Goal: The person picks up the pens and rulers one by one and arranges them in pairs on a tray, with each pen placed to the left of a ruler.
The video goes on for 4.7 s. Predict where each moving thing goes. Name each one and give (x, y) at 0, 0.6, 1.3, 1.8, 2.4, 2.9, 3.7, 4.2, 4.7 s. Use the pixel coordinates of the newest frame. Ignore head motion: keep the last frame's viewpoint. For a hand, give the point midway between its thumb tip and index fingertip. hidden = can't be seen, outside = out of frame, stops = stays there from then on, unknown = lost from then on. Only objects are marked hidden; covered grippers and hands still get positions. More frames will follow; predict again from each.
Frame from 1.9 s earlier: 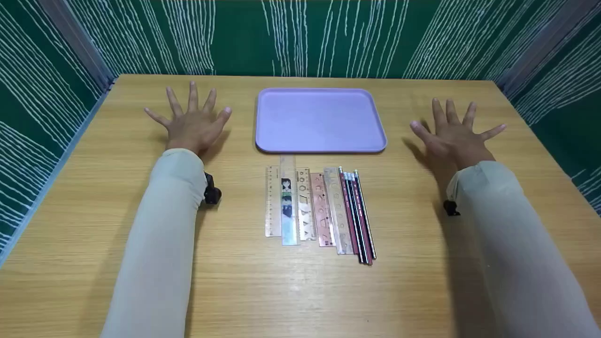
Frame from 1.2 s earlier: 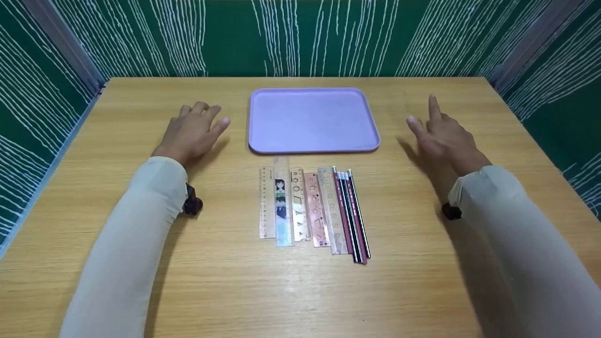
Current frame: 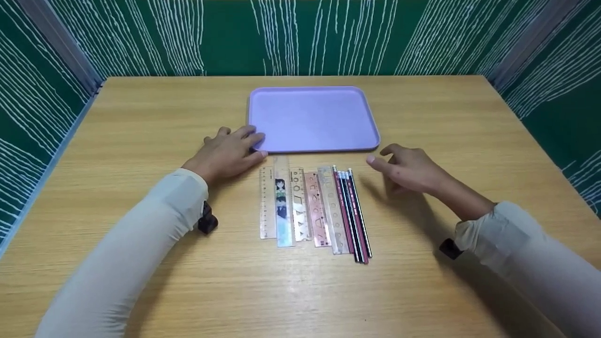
red striped pencil: (360, 215) (360, 215) (360, 215) (360, 215) (359, 214) (359, 215) (364, 216) (365, 212) (366, 203)
right hand: (386, 154) (369, 179) (367, 192) (367, 197) (368, 201) (366, 201) (371, 198) (371, 193) (372, 185)

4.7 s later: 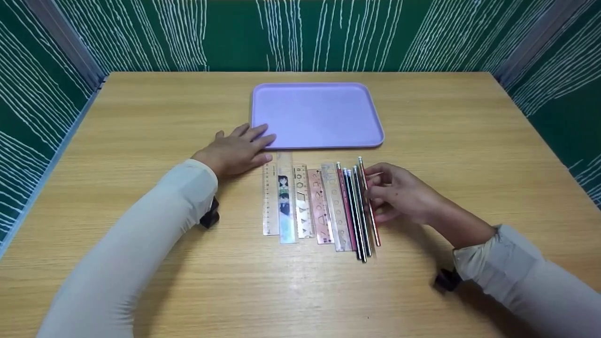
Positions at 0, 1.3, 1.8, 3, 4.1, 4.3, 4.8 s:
red striped pencil: (369, 201) (352, 177) (339, 164) (306, 135) (282, 124) (281, 121) (281, 114)
right hand: (376, 183) (361, 162) (349, 149) (316, 122) (293, 107) stops

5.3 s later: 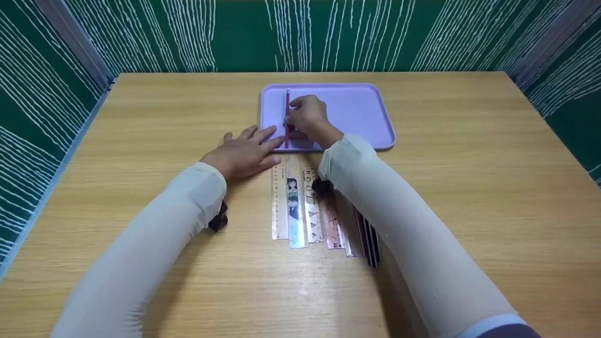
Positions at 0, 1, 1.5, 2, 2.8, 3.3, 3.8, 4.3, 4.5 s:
right hand: (300, 111) (306, 114) (328, 117) (339, 142) (349, 174) (355, 174) (358, 179) (357, 184) (357, 185)

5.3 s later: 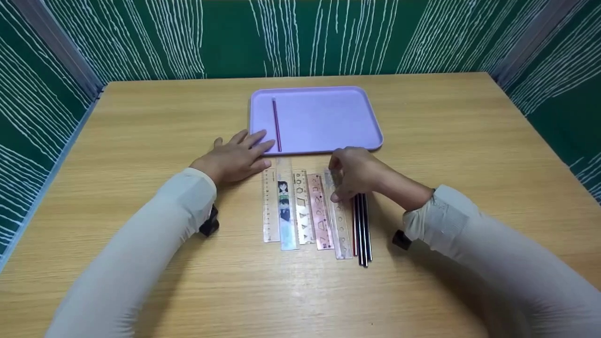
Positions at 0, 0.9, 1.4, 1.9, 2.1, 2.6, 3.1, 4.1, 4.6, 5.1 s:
clear patterned ruler: (337, 214) (337, 211) (335, 205) (331, 197) (329, 192) (334, 182) (334, 187) (324, 166) (312, 155) (305, 148)
right hand: (343, 183) (343, 178) (340, 171) (343, 162) (344, 160) (348, 154) (343, 164) (337, 156) (326, 143) (319, 137)

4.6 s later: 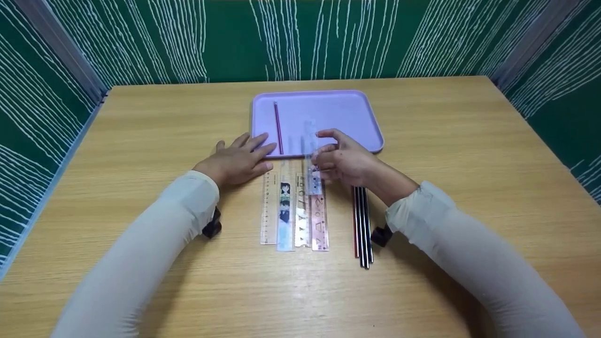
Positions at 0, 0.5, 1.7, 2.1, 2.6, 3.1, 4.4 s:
clear patterned ruler: (313, 158) (306, 151) (295, 130) (296, 124) (295, 123) (291, 123) (286, 127)
right hand: (327, 146) (320, 140) (310, 119) (310, 113) (312, 111) (307, 115) (308, 116)

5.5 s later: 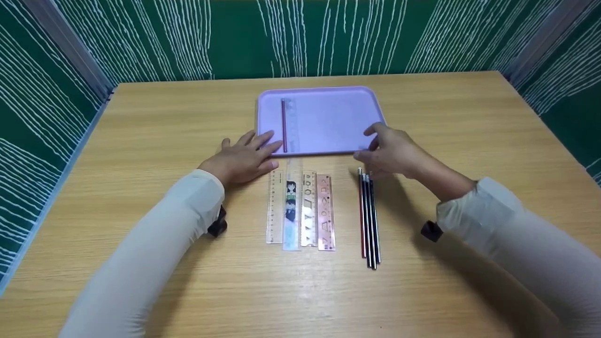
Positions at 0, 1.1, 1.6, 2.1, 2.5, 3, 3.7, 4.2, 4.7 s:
dark striped pencil: (375, 218) (375, 218) (375, 218) (379, 221) (378, 221) (381, 219) (384, 213) (383, 200) (375, 195)
right hand: (371, 143) (379, 184) (379, 190) (379, 190) (379, 191) (382, 191) (386, 193) (385, 181) (379, 179)

